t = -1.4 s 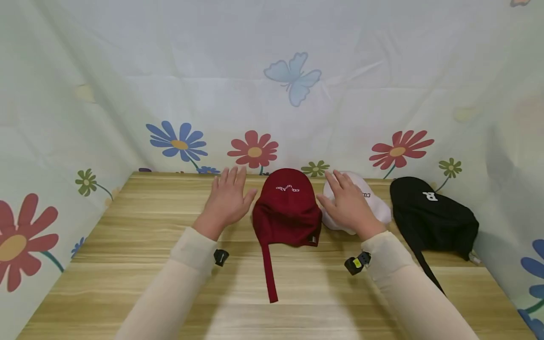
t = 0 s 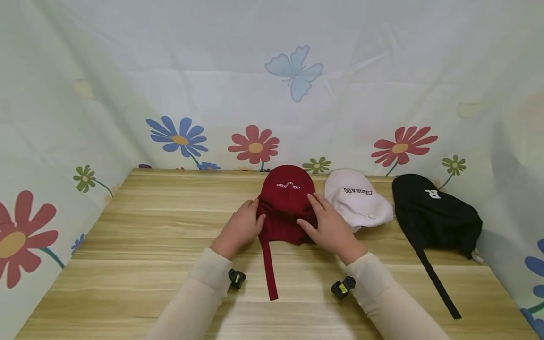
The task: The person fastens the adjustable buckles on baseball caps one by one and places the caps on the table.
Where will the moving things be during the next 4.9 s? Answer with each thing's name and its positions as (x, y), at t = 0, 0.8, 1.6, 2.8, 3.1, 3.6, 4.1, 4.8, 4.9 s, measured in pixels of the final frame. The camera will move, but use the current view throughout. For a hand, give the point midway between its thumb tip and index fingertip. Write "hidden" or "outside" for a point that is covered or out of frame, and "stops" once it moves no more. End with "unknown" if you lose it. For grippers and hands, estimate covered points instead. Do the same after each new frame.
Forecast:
left hand: (256, 205) (253, 206) (245, 202) (254, 207) (252, 202) stops
right hand: (298, 206) (299, 206) (292, 191) (292, 190) (294, 197) (308, 214) (297, 234) (292, 228) (292, 226)

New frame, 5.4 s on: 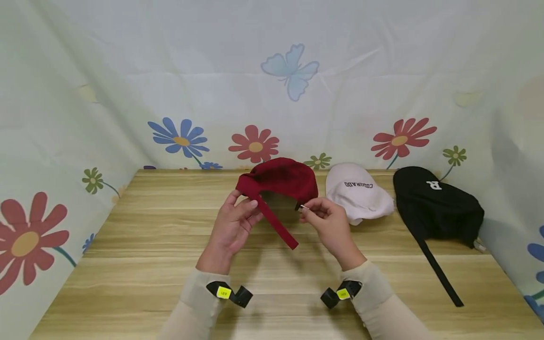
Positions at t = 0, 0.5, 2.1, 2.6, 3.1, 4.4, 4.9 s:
dark red baseball cap: (280, 181) (271, 178) (270, 179) (269, 179) (266, 183) stops

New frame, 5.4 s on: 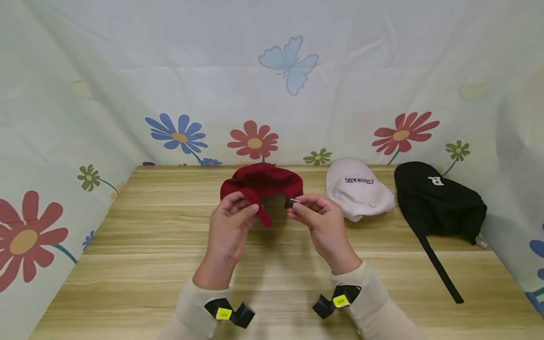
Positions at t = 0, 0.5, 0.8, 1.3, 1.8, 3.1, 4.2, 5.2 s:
dark red baseball cap: (263, 182) (260, 176) (257, 170) (257, 169) (256, 172) (254, 174) stops
left hand: (246, 199) (237, 186) (234, 177) (234, 173) (233, 173) (239, 178) (245, 180) (250, 182)
right hand: (288, 202) (281, 199) (277, 189) (275, 189) (271, 193) (271, 192) (271, 192) (273, 197)

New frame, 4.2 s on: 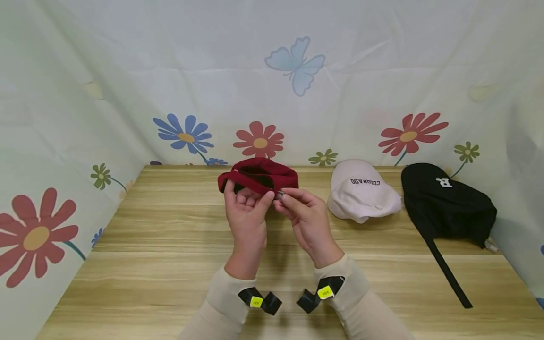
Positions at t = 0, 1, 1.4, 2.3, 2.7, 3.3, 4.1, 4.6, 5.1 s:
left hand: (251, 181) (256, 183) (255, 182) (236, 180) (231, 179) (231, 179) (239, 180) (245, 182) (236, 180)
right hand: (278, 192) (280, 198) (283, 198) (281, 197) (278, 200) (283, 197) (286, 194) (283, 197) (288, 198)

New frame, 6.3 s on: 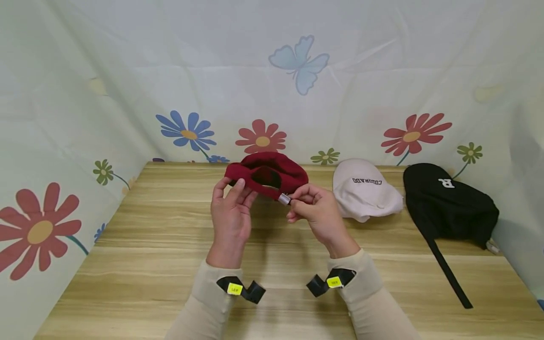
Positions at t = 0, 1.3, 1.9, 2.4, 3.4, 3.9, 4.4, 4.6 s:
left hand: (233, 177) (241, 179) (240, 179) (241, 179) (245, 181) (247, 181) stops
right hand: (285, 201) (287, 200) (284, 198) (285, 200) (289, 195) stops

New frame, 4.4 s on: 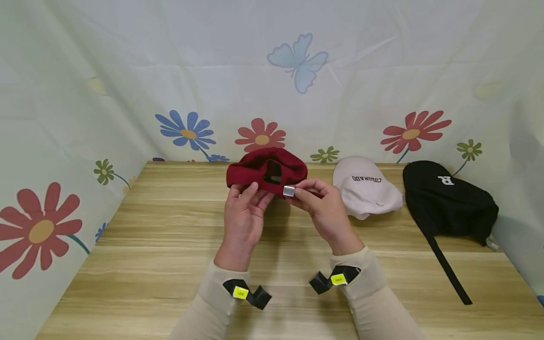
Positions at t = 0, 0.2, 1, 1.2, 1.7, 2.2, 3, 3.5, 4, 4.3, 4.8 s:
left hand: (250, 176) (249, 177) (253, 181) (252, 181) (253, 180) (256, 180) (260, 182) (253, 180) (245, 179) stops
right hand: (290, 189) (287, 190) (282, 200) (283, 201) (284, 199) (286, 193) (286, 194) (276, 199) (272, 198) (273, 199) (298, 201)

